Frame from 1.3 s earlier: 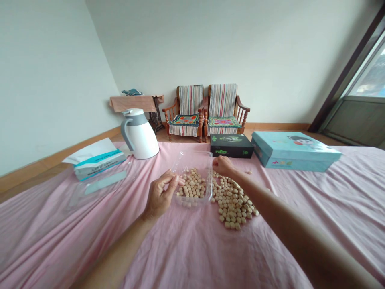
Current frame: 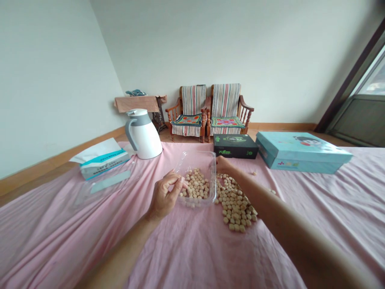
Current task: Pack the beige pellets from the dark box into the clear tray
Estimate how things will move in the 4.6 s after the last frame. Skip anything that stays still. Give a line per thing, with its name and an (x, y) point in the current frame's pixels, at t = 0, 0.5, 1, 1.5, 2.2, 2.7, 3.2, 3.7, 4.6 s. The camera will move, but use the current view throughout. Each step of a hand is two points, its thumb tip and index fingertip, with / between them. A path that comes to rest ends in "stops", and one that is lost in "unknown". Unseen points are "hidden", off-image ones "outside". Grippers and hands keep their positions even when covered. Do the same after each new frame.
right hand: (213, 170)/(212, 171) (216, 172)/(214, 173) (216, 175)/(214, 175) (227, 167)/(226, 166) (227, 175)/(221, 176) (215, 157)/(211, 155) (226, 182)/(220, 183) (226, 179)/(220, 179) (223, 166)/(218, 166)

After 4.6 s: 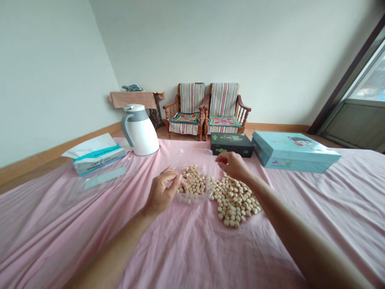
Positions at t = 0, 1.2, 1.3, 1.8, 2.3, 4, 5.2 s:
clear plastic tray: (193, 176) (193, 176) (193, 176) (193, 175) (192, 176) hidden (190, 165)
left hand: (182, 177)/(185, 187) (181, 176)/(184, 186) (181, 176)/(184, 185) (182, 177)/(185, 182) (175, 174)/(168, 160) unknown
right hand: (220, 164)/(215, 163) (230, 166)/(226, 167) (235, 176)/(232, 177) (225, 164)/(222, 163) (215, 182)/(213, 178) (226, 185)/(219, 184) (215, 160)/(211, 160)

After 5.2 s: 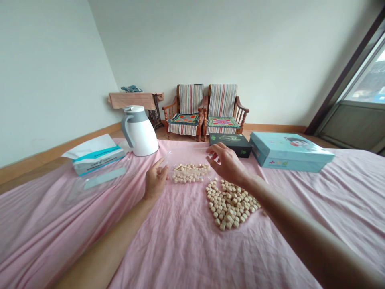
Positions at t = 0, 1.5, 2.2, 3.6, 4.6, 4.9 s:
left hand: (169, 166)/(165, 158) (169, 165)/(166, 158) (177, 172)/(181, 166) stops
right hand: (214, 160)/(210, 159) (237, 222)/(227, 222) (223, 184)/(218, 187) (211, 194)/(208, 196) (214, 197)/(210, 201) (211, 194)/(206, 195)

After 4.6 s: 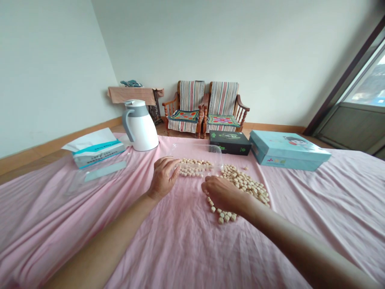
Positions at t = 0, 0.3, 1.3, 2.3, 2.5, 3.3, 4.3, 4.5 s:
right hand: (212, 192)/(209, 196) (210, 188)/(205, 190) (211, 189)/(207, 191) (211, 204)/(206, 207) (212, 191)/(206, 193) (218, 186)/(215, 190) (206, 190)/(203, 192) (213, 167)/(208, 168)

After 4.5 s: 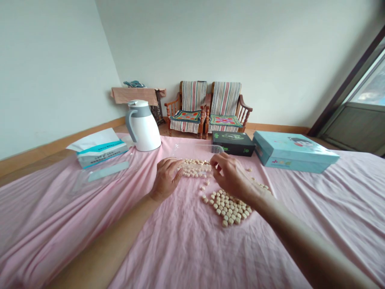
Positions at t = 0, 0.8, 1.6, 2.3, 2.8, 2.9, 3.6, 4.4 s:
right hand: (217, 168)/(211, 169) (207, 189)/(207, 188) (216, 166)/(210, 164) (213, 185)/(206, 186) (208, 189)/(203, 191) (205, 199)/(200, 199) (220, 168)/(212, 168) (222, 167)/(214, 165)

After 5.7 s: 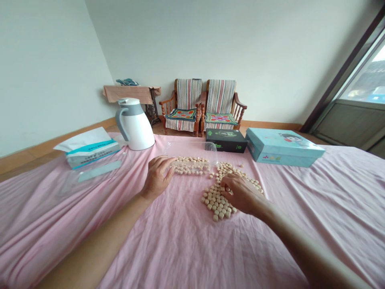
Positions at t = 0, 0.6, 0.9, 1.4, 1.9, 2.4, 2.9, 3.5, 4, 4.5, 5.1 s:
left hand: (174, 168)/(178, 160) (174, 168)/(177, 160) (173, 168)/(177, 160) (173, 168)/(177, 160) (173, 168)/(177, 160) (174, 168)/(178, 157) (206, 207)/(209, 204) (194, 155)/(199, 150) (204, 191)/(211, 192) (196, 155)/(200, 150) (206, 209)/(207, 207)
right hand: (227, 189)/(224, 192) (216, 159)/(211, 158) (223, 168)/(218, 170) (229, 188)/(225, 190) (225, 157)/(222, 157) (225, 172)/(213, 155) (229, 173)/(218, 156) stops

